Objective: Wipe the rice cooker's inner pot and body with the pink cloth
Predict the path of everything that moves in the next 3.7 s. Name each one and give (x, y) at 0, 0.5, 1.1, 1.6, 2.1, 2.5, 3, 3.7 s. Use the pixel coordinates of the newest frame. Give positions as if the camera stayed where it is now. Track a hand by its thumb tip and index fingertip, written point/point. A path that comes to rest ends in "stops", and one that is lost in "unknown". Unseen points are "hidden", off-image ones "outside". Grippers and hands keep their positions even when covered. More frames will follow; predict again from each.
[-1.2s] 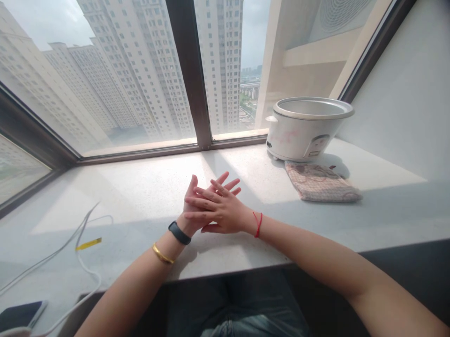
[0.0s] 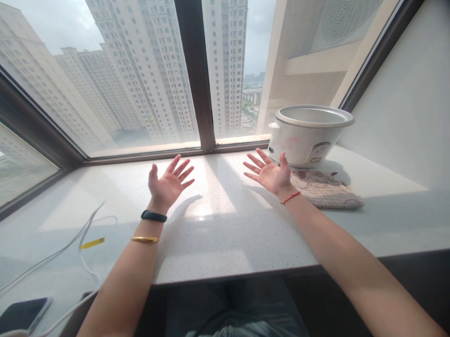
left hand: (156, 161)/(182, 155) (159, 165)/(179, 166) (187, 173)/(187, 172) (191, 177)/(175, 184) (195, 178)/(191, 175) (197, 180)/(189, 174) (206, 184)/(183, 162) (206, 188)/(207, 172)
right hand: (282, 151)/(255, 147) (274, 156)/(255, 162) (262, 162)/(265, 169) (256, 164)/(265, 173) (260, 165)/(273, 150) (289, 157)/(329, 137) (278, 166)/(307, 143) (268, 173)/(281, 151)

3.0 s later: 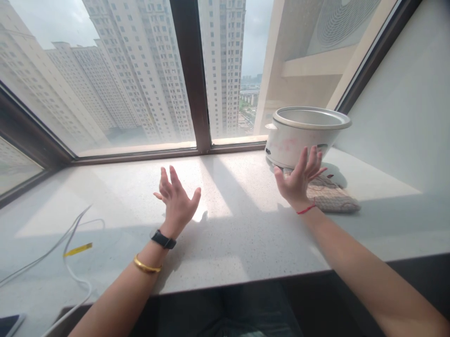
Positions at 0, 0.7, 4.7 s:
pink checked cloth: (329, 195) (329, 195) (311, 192)
left hand: (201, 188)/(177, 164) (202, 192)/(203, 176) (212, 204)/(217, 202)
right hand: (276, 170)/(305, 146) (265, 176)/(279, 154) (299, 179)/(295, 176)

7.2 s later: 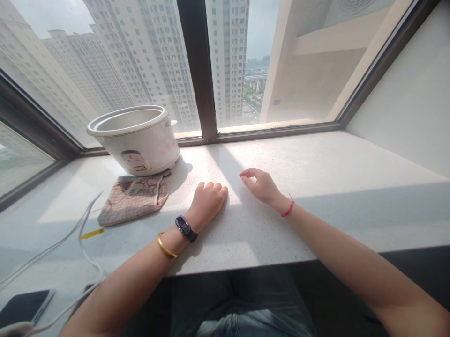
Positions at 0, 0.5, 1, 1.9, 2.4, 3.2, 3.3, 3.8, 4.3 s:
left hand: (222, 194)/(222, 196) (233, 205)/(240, 203) unknown
right hand: (243, 178)/(239, 178) (179, 250)/(169, 235) (178, 229)/(169, 230) (259, 166)/(256, 168) (259, 165)/(259, 171) (257, 165)/(257, 172) (257, 166)/(257, 173) (252, 175)/(251, 177) (251, 176)/(249, 178)

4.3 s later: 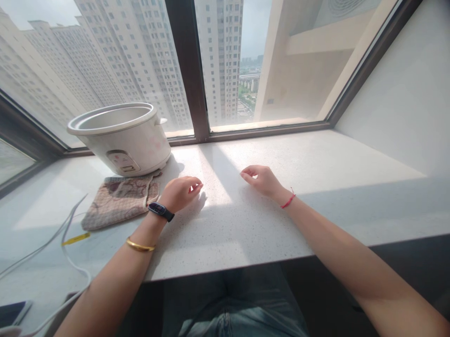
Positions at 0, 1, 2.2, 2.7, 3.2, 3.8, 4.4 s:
right hand: (242, 175)/(241, 177) (242, 177)/(240, 179) (234, 191)/(243, 195) stops

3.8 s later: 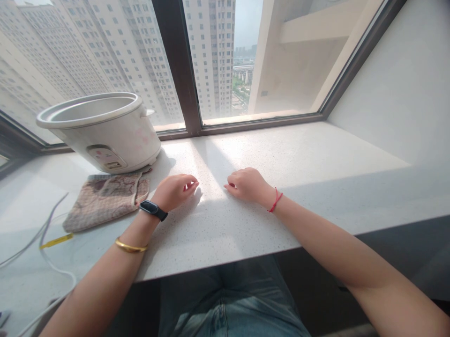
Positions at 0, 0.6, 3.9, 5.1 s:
pink checked cloth: (106, 200) (106, 200) (100, 201) (240, 177)
left hand: (197, 184)/(196, 188) (197, 184)/(196, 188) (150, 192)/(146, 193) unknown
right hand: (228, 186)/(236, 188) (228, 185)/(236, 188) (240, 173)/(238, 158) (248, 171)/(245, 165)

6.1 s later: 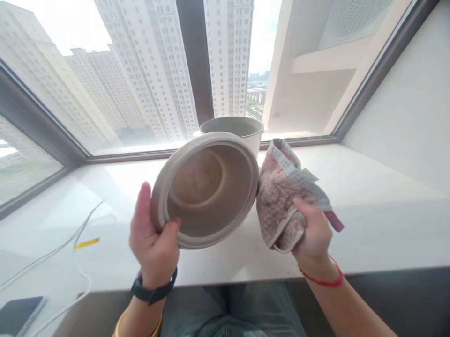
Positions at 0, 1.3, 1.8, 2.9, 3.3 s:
gray metal inner pot: (205, 190) (213, 202) (213, 198) (213, 201) (221, 196)
pink checked cloth: (288, 195) (239, 197) (235, 214) (240, 216) (247, 212)
left hand: (186, 213)/(170, 185) (182, 204)/(174, 164) (182, 185)/(158, 163) (190, 229)/(185, 234) (173, 199)/(165, 200)
right hand: (294, 197)/(289, 188) (229, 235)/(233, 205) (232, 250)/(219, 229) (237, 248)/(228, 240) (242, 242)/(231, 234)

